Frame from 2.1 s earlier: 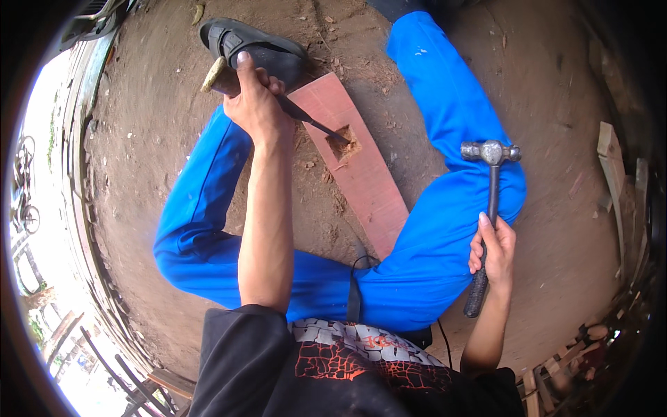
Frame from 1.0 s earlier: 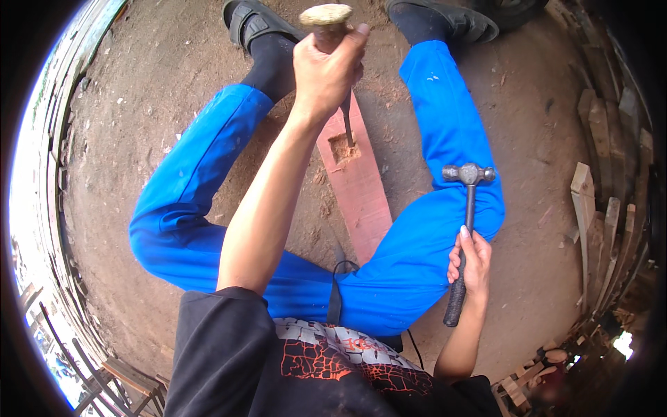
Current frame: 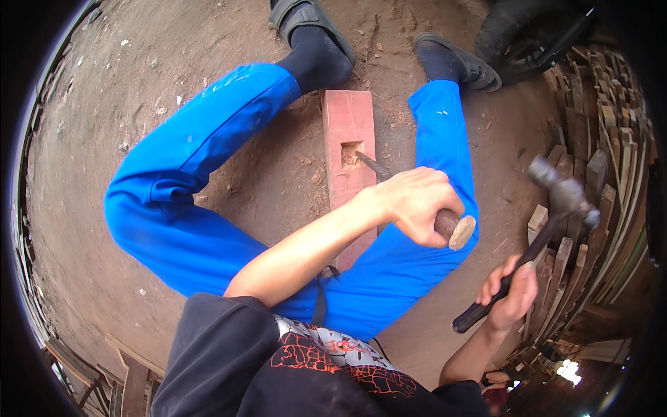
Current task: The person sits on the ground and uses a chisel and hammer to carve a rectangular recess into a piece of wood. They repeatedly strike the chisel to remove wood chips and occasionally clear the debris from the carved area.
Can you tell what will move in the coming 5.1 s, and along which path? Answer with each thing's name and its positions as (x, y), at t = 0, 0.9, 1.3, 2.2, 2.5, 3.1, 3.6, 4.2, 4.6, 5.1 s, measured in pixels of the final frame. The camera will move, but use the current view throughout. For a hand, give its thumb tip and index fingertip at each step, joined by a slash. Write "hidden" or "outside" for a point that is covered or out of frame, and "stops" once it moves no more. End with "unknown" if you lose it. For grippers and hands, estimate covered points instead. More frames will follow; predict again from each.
wooden-handled chisel: (412, 194) (419, 194) (421, 185) (422, 217) (416, 207) (418, 194) (437, 176) (427, 178) (417, 174) (414, 170)
ball-peen hammer: (528, 255) (516, 295) (541, 341) (498, 315) (489, 309) (527, 331) (511, 317) (500, 306) (500, 308) (477, 280)
left hand: (440, 234)/(441, 218) (447, 225)/(445, 209) (451, 210)/(443, 193) (443, 248)/(440, 233) (436, 238)/(434, 223) (440, 218)/(438, 202) (463, 190)/(456, 176) (450, 188)/(447, 175) (446, 187)/(434, 173) (445, 185)/(436, 171)
right hand: (528, 263)/(505, 268) (511, 309)/(483, 309) (546, 348)/(524, 330) (507, 326)/(479, 318) (488, 323)/(461, 318) (531, 339)/(506, 332) (507, 332)/(483, 326) (500, 319)/(474, 318) (502, 320)/(475, 322) (493, 309)/(464, 306)

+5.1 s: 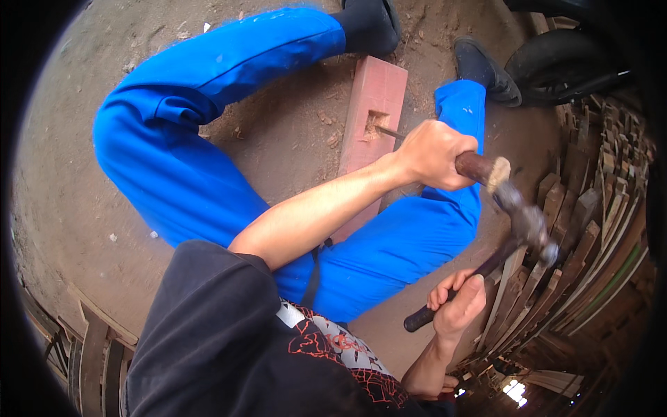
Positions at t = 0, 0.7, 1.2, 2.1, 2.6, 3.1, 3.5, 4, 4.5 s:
wooden-handled chisel: (442, 153) (407, 70) (410, 69) (409, 59) (412, 59) (436, 74) (424, 69) (367, 68) (326, 96)
ball-peen hammer: (487, 269) (398, 268) (402, 262) (518, 188) (540, 68) (568, 64) (562, 94) (403, 231) (386, 236)
left hand: (467, 175)/(463, 159) (441, 61)/(432, 75) (428, 68)/(428, 66) (431, 49)/(423, 50) (432, 49)/(424, 46) (449, 62)/(437, 61) (449, 63)/(442, 62) (390, 54)/(379, 62) (360, 77)/(343, 88)
right hand: (500, 299)/(469, 293) (395, 268)/(379, 281) (396, 258)/(378, 274) (508, 184)/(486, 207) (533, 63)/(541, 107) (547, 31)/(565, 71) (539, 60)/(548, 102) (388, 228)/(382, 241) (377, 201)/(382, 192)

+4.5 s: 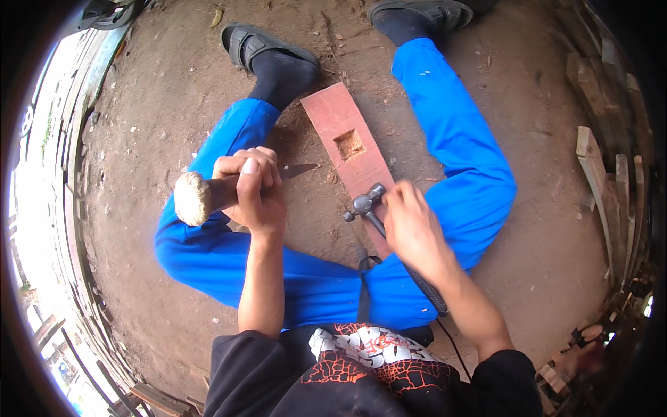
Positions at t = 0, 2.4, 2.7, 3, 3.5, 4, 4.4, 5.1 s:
wooden-handled chisel: (240, 188) (271, 178) (272, 177) (272, 178) (277, 171) (281, 173) (285, 175) (276, 170)
left hand: (250, 160)/(250, 172) (287, 159)/(284, 169) (289, 159)/(286, 169) (291, 158)/(288, 168) (297, 155)/(292, 166) (304, 157)/(300, 166) (311, 160)/(305, 168) (300, 155)/(296, 164)
right hand: (390, 211)/(391, 200) (360, 149)/(362, 143) (361, 148)/(363, 139) (356, 148)/(357, 140) (346, 153)/(350, 142) (346, 154)/(346, 147) (329, 145)/(338, 139) (348, 155)/(346, 149)

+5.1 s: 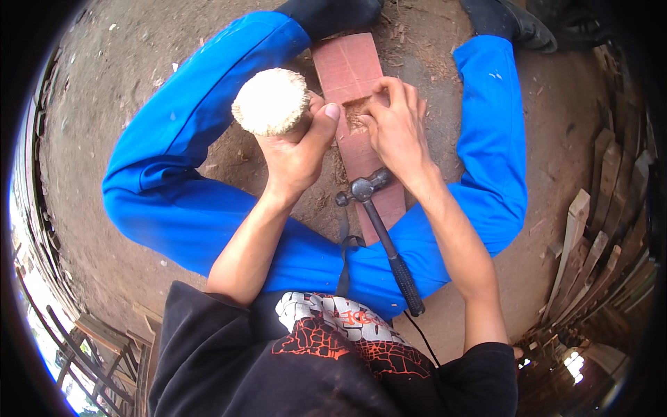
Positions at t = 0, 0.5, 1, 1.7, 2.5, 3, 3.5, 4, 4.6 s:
left hand: (329, 109)/(318, 119) (328, 108)/(316, 119) (327, 106)/(314, 117) (319, 105)/(308, 115) (315, 101)/(304, 112) (315, 98)/(304, 109) (317, 98)/(307, 109) (320, 90)/(314, 100) (320, 88)/(314, 100)
right hand: (369, 120)/(370, 112) (375, 119)/(379, 112) (358, 125)/(360, 117) (359, 142)/(358, 119) (370, 147)/(377, 120) (364, 144)/(368, 120) (354, 151)/(360, 122) (344, 138)/(354, 108) (346, 144)/(353, 117)

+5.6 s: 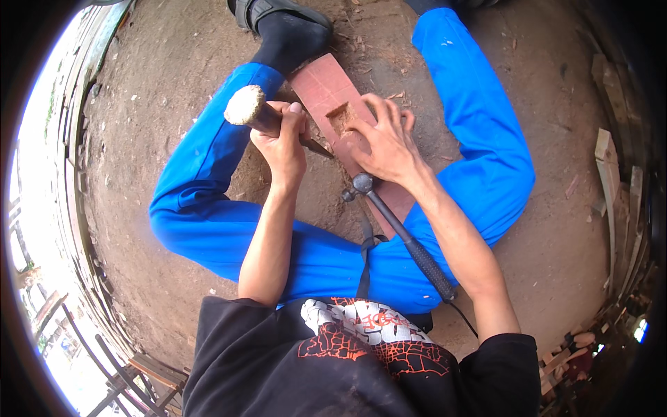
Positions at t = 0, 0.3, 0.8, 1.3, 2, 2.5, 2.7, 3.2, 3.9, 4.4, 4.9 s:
wooden-handled chisel: (279, 125) (278, 125) (278, 124) (278, 124) (278, 123) (278, 124) (274, 127) (276, 91) (392, 119) (394, 92) (398, 91)
ball-peen hammer: (402, 232) (402, 232) (402, 232) (402, 232) (402, 232) (402, 232) (402, 232) (402, 232) (391, 224) (591, 243) (601, 183)
right hand: (353, 149)/(352, 126) (351, 146)/(351, 122) (350, 148)/(352, 123) (349, 145)/(349, 126) (347, 148)/(350, 129) (345, 147)/(347, 125) (355, 150)/(360, 121) (381, 165)/(391, 139) (382, 224)/(392, 219) (615, 240)/(589, 221) (627, 150)/(596, 195)

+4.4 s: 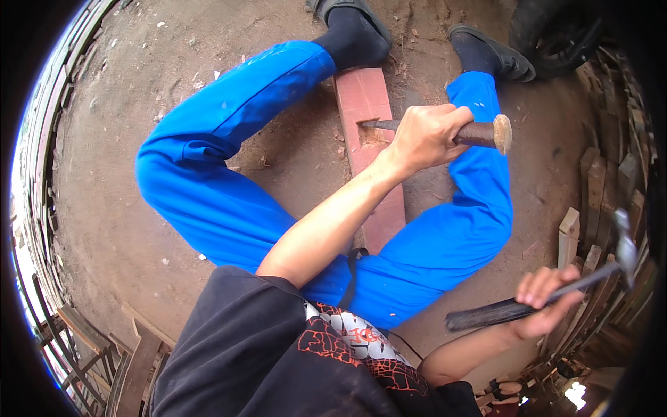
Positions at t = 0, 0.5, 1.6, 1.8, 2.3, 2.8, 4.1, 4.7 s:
wooden-handled chisel: (438, 130) (441, 131) (446, 110) (436, 102) (438, 96) (432, 82) (418, 69) (404, 69)
ball-peen hammer: (558, 292) (576, 250) (637, 182) (606, 158) (644, 166) (641, 143) (568, 118) (583, 123)
left hand: (470, 144)/(468, 124) (469, 141)/(466, 122) (478, 109)/(474, 86) (477, 101)/(467, 87) (476, 90)/(463, 79) (463, 66)/(449, 56) (439, 55)/(425, 61) (434, 55)/(424, 58)
right hand: (577, 292)/(560, 275) (603, 233)/(573, 257) unknown

